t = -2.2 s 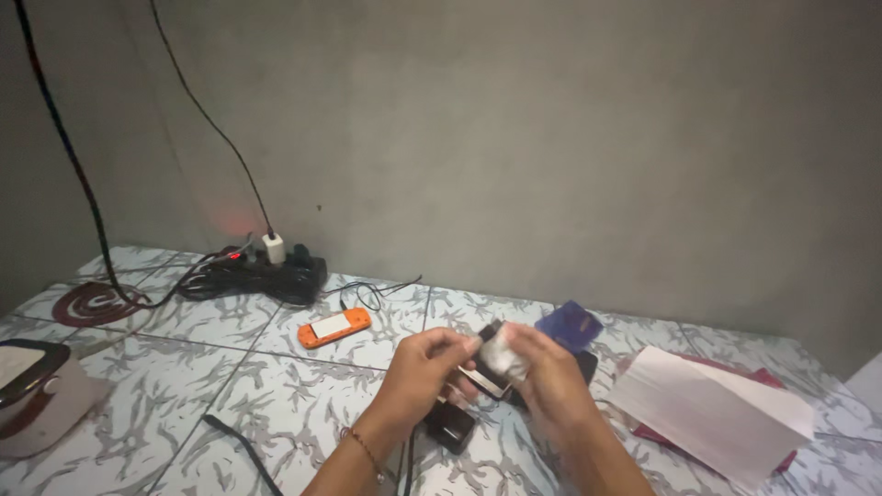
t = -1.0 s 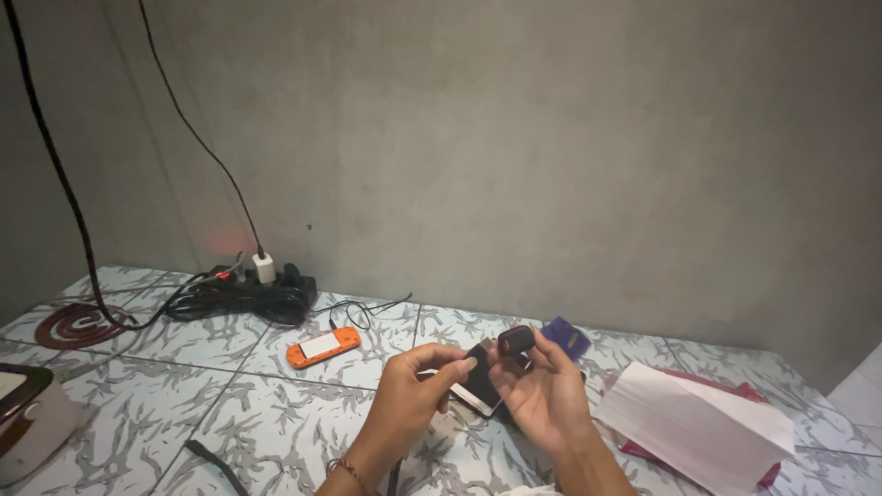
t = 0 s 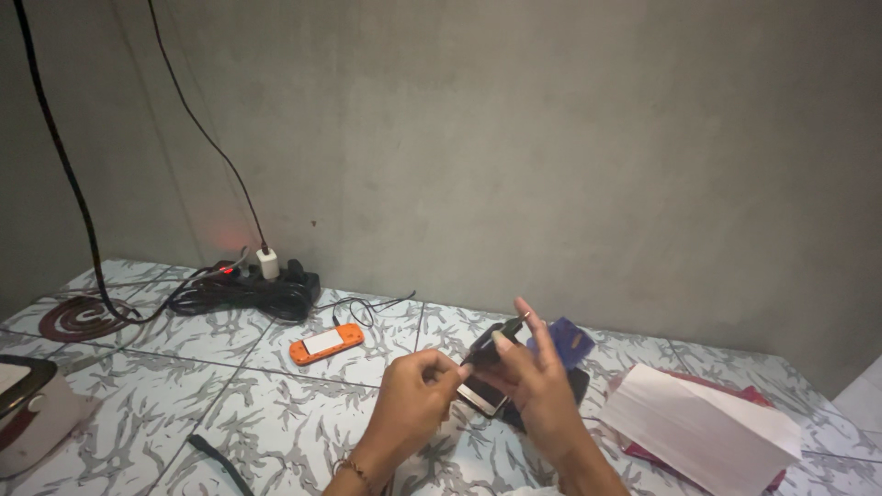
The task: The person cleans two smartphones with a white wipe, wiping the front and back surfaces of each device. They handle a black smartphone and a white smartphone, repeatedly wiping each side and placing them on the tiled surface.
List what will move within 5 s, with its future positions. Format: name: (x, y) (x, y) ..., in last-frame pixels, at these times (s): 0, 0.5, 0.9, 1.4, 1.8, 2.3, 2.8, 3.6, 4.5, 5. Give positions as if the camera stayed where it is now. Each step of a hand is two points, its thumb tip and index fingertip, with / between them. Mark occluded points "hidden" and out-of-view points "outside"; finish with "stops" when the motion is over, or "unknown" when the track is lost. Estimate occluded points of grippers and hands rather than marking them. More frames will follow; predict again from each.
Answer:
black charger adapter: (496, 342) (475, 338) (405, 303) (422, 334) (463, 362) (448, 362) (407, 317) (440, 354) (472, 393) (413, 320)
black USB cable: (470, 361) (438, 402) (432, 387) (438, 405) (476, 443) (446, 408) (437, 365) (475, 333) (461, 428) (442, 357)
left hand: (465, 369)/(457, 387) (451, 363)/(485, 354) (406, 316)/(411, 307) (451, 343)/(436, 317) (468, 365)/(483, 356) (468, 376)/(438, 340) (391, 314)/(408, 306) (446, 356)/(442, 335) (459, 388)/(467, 376) (401, 315)/(406, 305)
right hand: (504, 342)/(518, 304) (487, 347)/(478, 335) (428, 434)/(401, 431) (514, 332)/(498, 316) (501, 336)/(487, 320) (502, 325)/(500, 301) (439, 404)/(428, 442) (507, 337)/(483, 344) (497, 346)/(502, 360) (439, 384)/(440, 416)

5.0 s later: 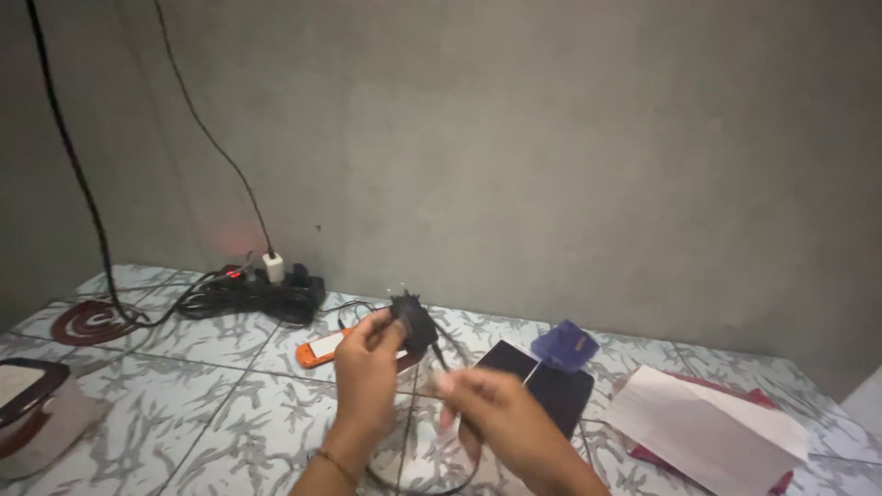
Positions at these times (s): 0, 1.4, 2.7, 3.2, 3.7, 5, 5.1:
black charger adapter: (412, 322) (408, 341) (441, 307) (450, 307) (448, 307) (424, 306) (424, 306)
black USB cable: (441, 358) (424, 348) (436, 308) (446, 305) (388, 310) (404, 309) (404, 309)
black-front smartphone with gold back: (560, 397) (560, 397) (560, 397) (560, 397) (560, 397) (491, 399) (465, 417)
dark translucent phone case: (560, 397) (560, 397) (560, 397) (560, 397) (560, 397) (491, 399) (465, 417)
left hand: (400, 317)/(406, 308) (388, 345)/(402, 345) (413, 290)/(422, 277) (439, 322)/(435, 287) (446, 333)/(435, 290) (478, 366)/(489, 381) (462, 369)/(473, 374)
right hand: (439, 384)/(439, 417) (438, 387)/(437, 367) (459, 295)/(449, 309) (453, 288)/(459, 315) (435, 308)/(448, 287) (498, 406)/(496, 426) (478, 425)/(479, 433)

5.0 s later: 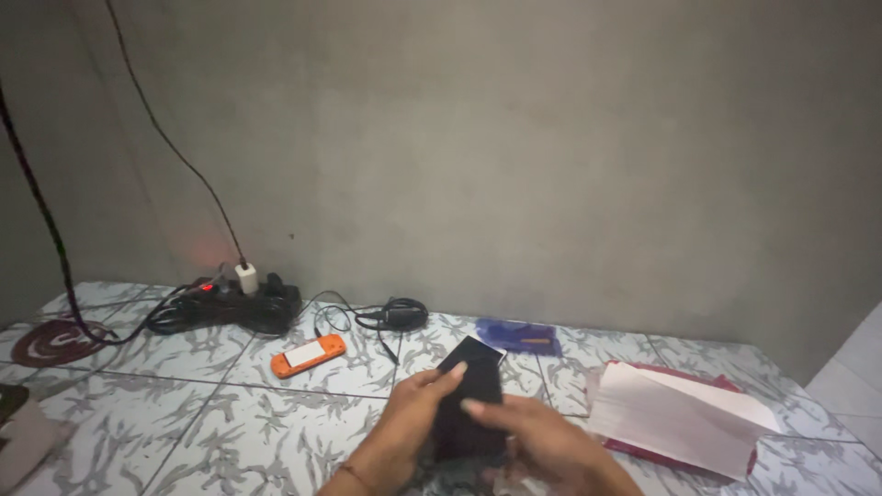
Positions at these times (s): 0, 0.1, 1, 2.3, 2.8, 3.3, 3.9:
black-front smartphone with gold back: (469, 402) (442, 421) (434, 407) (411, 402) (420, 407) (415, 407) (420, 416)
dark translucent phone case: (469, 402) (442, 421) (434, 407) (426, 395) (420, 407) (415, 407) (424, 412)
left hand: (457, 370)/(469, 384) (441, 374)/(453, 379) (406, 360)/(429, 365) (386, 353)/(423, 369) (385, 346)/(410, 362) (394, 344)/(397, 351) (404, 350)/(411, 360)
right hand: (477, 408)/(477, 429) (458, 429)/(461, 437) (519, 373)/(517, 355) (432, 401)/(422, 373) (458, 368)/(445, 364) (436, 393)/(430, 384) (446, 392)/(417, 375)

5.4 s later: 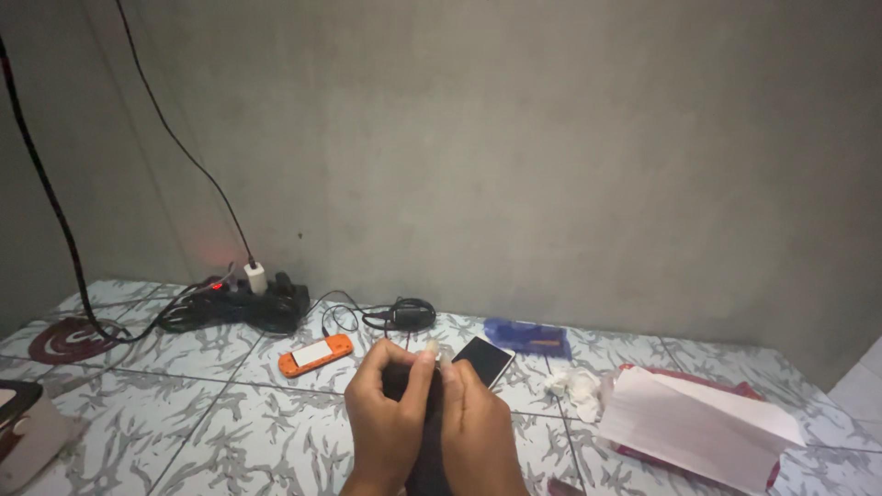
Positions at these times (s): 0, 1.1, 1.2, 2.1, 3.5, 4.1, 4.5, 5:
crumpled white wipe: (576, 390) (576, 390) (576, 390) (576, 390) (576, 390) (576, 390) (519, 378) (450, 364)
black-front smartphone with gold back: (427, 427) (419, 419) (418, 420) (451, 413) (389, 448) (371, 433) stops
dark translucent phone case: (427, 427) (421, 422) (420, 423) hidden (478, 424) (483, 418) (462, 409) (433, 402)
left hand: (428, 354)/(418, 371) (416, 359)/(415, 369) (420, 361)/(415, 375) (481, 448)/(458, 371) (387, 387)/(370, 388) (480, 427)/(475, 387) (430, 381)/(464, 382) (424, 369)/(465, 372)
right hand: (451, 369)/(445, 378) (445, 381)/(442, 375) (445, 385)/(443, 380) (470, 379)/(459, 396) (508, 371)/(501, 363) (504, 369)/(506, 357) (556, 392)/(552, 383) (459, 383)/(455, 361)

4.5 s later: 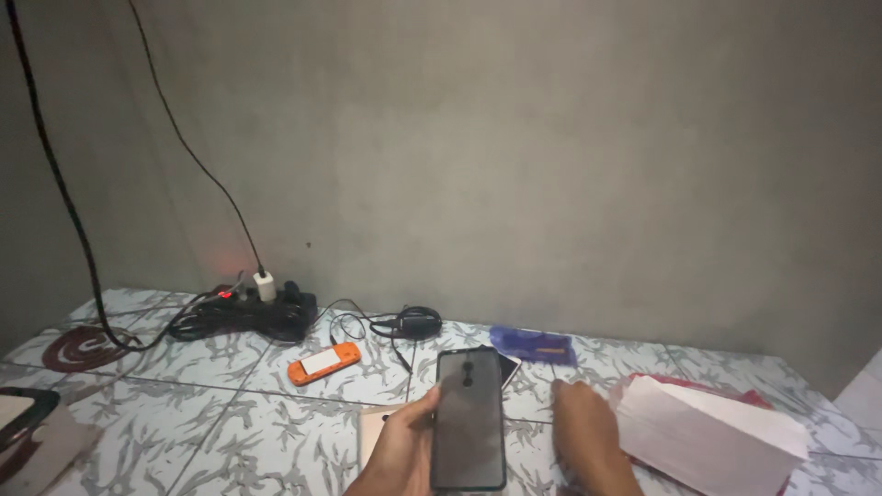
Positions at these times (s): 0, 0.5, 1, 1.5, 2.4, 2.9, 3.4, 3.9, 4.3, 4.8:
crumpled white wipe: (524, 390) (457, 375) (414, 432) (396, 447) (416, 444) (475, 410) (560, 430) stops
black-front smartphone with gold back: (372, 438) (372, 438) hidden hidden hidden hidden hidden (395, 462) (389, 460) (432, 440)
dark translucent phone case: (469, 419) (439, 412) (425, 407) (426, 396) (401, 415) (417, 418) (436, 435) (454, 414) (482, 430) (482, 430)
left hand: (437, 391)/(471, 391) (431, 379)/(472, 382) (393, 371)/(436, 345) (390, 357)/(433, 337) (357, 353)/(397, 342) (370, 358)/(397, 368) (409, 370)/(415, 373) (376, 391)/(372, 416) (377, 389)/(371, 403) (431, 384)/(426, 365)
right hand: (563, 402)/(559, 393) (467, 393)/(463, 371) (438, 428)/(433, 412) (420, 447)/(408, 435) (439, 440)/(432, 428) (475, 405)/(467, 394) (459, 418)/(463, 409) (455, 418)/(467, 400) (411, 468)/(400, 446) (438, 473)/(436, 404)

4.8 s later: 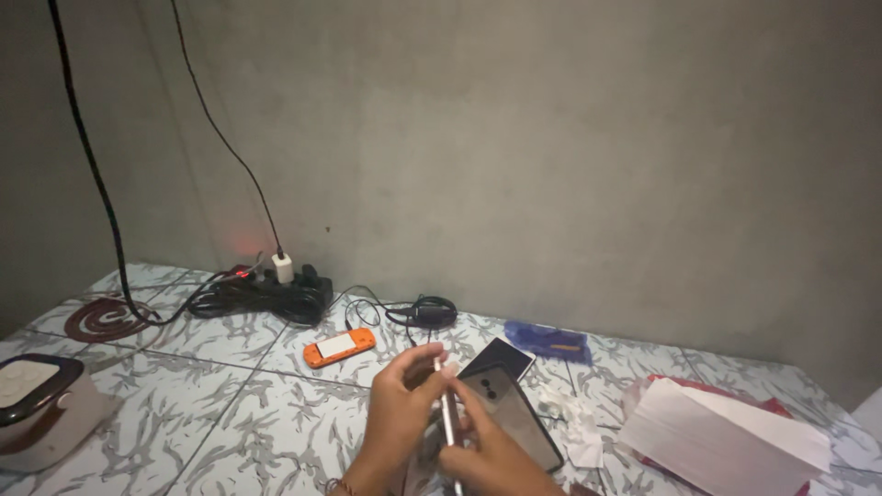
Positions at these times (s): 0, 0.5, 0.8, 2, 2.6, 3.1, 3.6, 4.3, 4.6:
black-front smartphone with gold back: (449, 424) (461, 389) (466, 396) (476, 417) (476, 418) (476, 418) (476, 418) (479, 415) (486, 413)
left hand: (450, 369)/(444, 350) (455, 359)/(455, 347) (458, 360)/(458, 348) (456, 361)/(458, 350) (456, 362)/(459, 352) (457, 363)/(457, 355) (457, 362)/(457, 354) (431, 398)/(452, 413) (411, 351)/(434, 368)
right hand: (453, 457)/(451, 389) (464, 392)/(450, 366) (469, 385)/(458, 367) (469, 383)/(463, 372) (470, 382)/(463, 372) (469, 382)/(463, 372) (470, 386)/(460, 372) (470, 378)/(466, 360) (483, 375)/(469, 359)

